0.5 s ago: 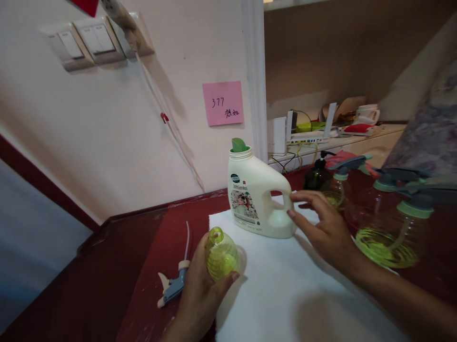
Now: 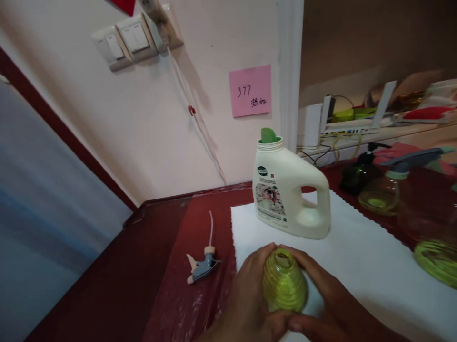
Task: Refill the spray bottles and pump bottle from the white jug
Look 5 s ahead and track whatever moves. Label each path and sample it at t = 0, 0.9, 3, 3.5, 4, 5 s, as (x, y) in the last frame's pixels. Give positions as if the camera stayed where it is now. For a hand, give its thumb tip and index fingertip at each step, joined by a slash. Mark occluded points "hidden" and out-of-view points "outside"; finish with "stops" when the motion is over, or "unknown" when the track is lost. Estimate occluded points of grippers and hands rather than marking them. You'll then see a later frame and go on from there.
small yellow ribbed spray bottle: (284, 281) (284, 285) (283, 284) (283, 284) (284, 283) (291, 288)
gray spray head with peach nozzle: (203, 267) (203, 267) hidden hidden (264, 245) (285, 248)
left hand: (297, 320)/(271, 248) (248, 296)/(251, 252) unknown

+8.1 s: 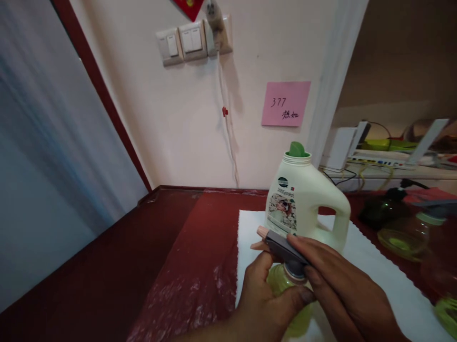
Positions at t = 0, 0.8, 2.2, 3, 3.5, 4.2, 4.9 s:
small yellow ribbed spray bottle: (289, 294) (286, 293) (287, 297) (291, 305) (293, 310) (293, 309) (287, 300)
left hand: (322, 289)/(305, 251) (322, 297)/(299, 267) (316, 303)/(298, 264) (306, 289)/(304, 260) (304, 283)/(301, 261) (308, 292)/(302, 265) (311, 294)/(301, 262)

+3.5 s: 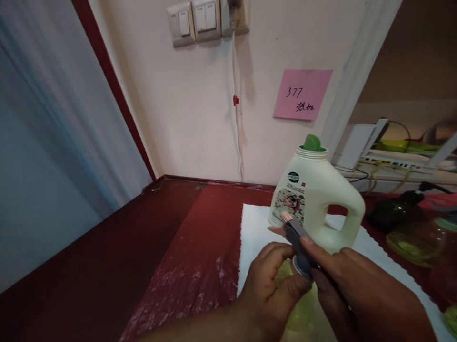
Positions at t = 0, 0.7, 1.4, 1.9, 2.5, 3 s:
small yellow ribbed spray bottle: (300, 304) (300, 304) (294, 294) (297, 304) stops
left hand: (314, 279)/(310, 257) (317, 288)/(311, 261) (322, 291)/(310, 258) (310, 278)/(307, 260) stops

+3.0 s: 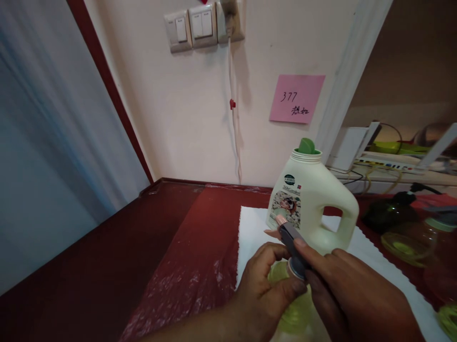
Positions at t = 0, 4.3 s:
small yellow ribbed spray bottle: (293, 304) (353, 205)
gray spray head with peach nozzle: (293, 247) (375, 173)
right hand: (311, 270)/(291, 241) (344, 231)/(352, 221)

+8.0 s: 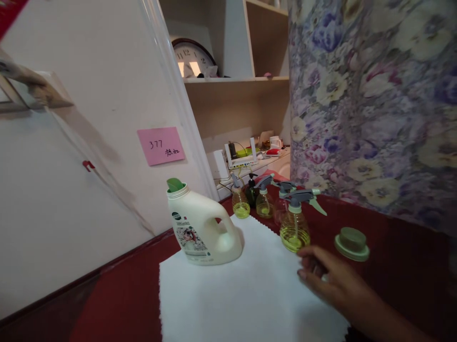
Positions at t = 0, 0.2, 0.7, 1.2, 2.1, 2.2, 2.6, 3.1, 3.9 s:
large yellow ribbed spray bottle: (294, 232) (294, 232) (298, 233) (264, 269) (209, 341) (208, 341) outside stops
gray spray head with pale green nozzle: (302, 199) (302, 199) (295, 202) (236, 232) (164, 296) (170, 292) (169, 288) (170, 291) (167, 292)
right hand: (299, 267)/(296, 259) (303, 248)/(310, 221) (289, 239)/(295, 218) (252, 287)/(252, 251) outside/(192, 304) outside/(190, 304) outside/(188, 307) outside/(187, 310) outside/(187, 308)

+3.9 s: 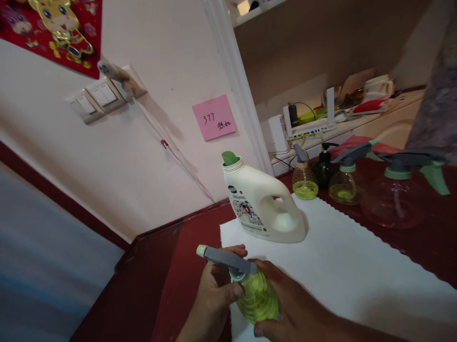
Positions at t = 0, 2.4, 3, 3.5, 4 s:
gray spray head with pale green nozzle: (230, 261) hidden (120, 240) (189, 233) (198, 264)
right hand: (261, 335)/(244, 266) (265, 334)/(248, 262) (266, 327)/(249, 265) (266, 318)/(250, 266) (259, 311)/(246, 264)

